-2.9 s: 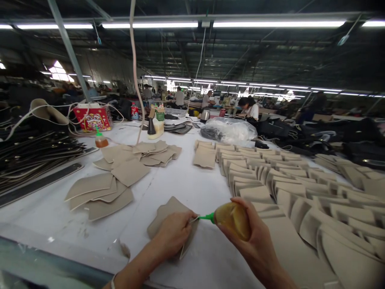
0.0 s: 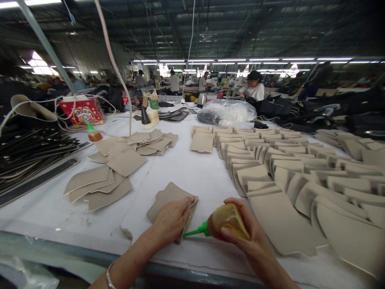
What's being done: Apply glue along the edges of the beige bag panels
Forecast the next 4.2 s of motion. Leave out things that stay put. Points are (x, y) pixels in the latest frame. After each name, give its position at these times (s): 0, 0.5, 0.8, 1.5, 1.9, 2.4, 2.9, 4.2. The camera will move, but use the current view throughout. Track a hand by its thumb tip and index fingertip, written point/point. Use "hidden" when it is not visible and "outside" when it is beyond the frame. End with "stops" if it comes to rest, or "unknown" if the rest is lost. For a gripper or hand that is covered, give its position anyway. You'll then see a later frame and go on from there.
glue squeeze bottle with green nozzle: (226, 222) (231, 217) (230, 222) (228, 223) (233, 212) (231, 218) (228, 213) (236, 206)
right hand: (223, 223)/(227, 203) (225, 222)/(232, 201) (225, 228)/(229, 203) (224, 226)/(232, 206) (228, 217)/(236, 197) (227, 220)/(233, 199) (225, 221)/(231, 198) (231, 205)/(241, 190)

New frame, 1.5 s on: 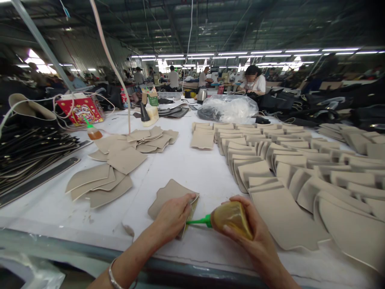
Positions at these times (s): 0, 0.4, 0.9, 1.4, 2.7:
glue squeeze bottle with green nozzle: (229, 219) (234, 207) (231, 214) (229, 209) (237, 202)
right hand: (225, 222)/(232, 201) (229, 212)/(237, 193) (228, 216)/(234, 194) (226, 217)/(232, 194) (232, 201)/(242, 186)

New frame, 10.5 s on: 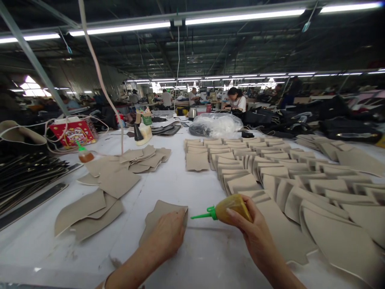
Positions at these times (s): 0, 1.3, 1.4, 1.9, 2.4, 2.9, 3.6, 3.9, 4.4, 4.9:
glue squeeze bottle with green nozzle: (232, 210) (216, 205) (217, 208) (216, 212) (217, 210) (213, 227) (214, 227) (214, 223) (211, 226) (216, 209)
right hand: (229, 208)/(233, 199) (209, 207)/(219, 193) (209, 208)/(218, 195) (210, 210)/(217, 199) (212, 211)/(219, 200) (207, 223)/(213, 210) (207, 228)/(214, 212) (207, 227)/(214, 211) (206, 227)/(211, 210) (209, 211)/(217, 197)

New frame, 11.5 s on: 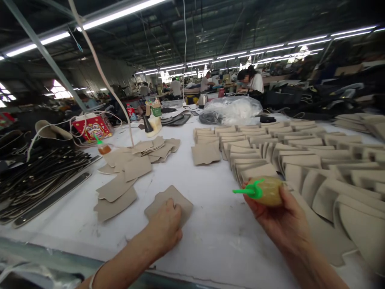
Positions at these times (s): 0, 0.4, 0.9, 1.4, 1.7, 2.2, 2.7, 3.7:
glue squeeze bottle with green nozzle: (266, 192) (260, 193) (229, 198) (215, 201) (215, 199) (217, 203) (218, 204) (214, 222)
left hand: (176, 228)/(179, 219) (175, 210)/(186, 205) (182, 209)/(194, 201) (182, 208)/(194, 204) (182, 210)/(194, 202) (182, 210)/(193, 205) (180, 213)/(192, 206) (181, 213)/(189, 204)
right hand: (277, 182)/(266, 178) (271, 187)/(259, 181) (222, 201)/(232, 183) (207, 205)/(215, 184) (208, 205)/(217, 185) (210, 205)/(218, 187) (210, 205)/(219, 188) (209, 220)/(216, 201)

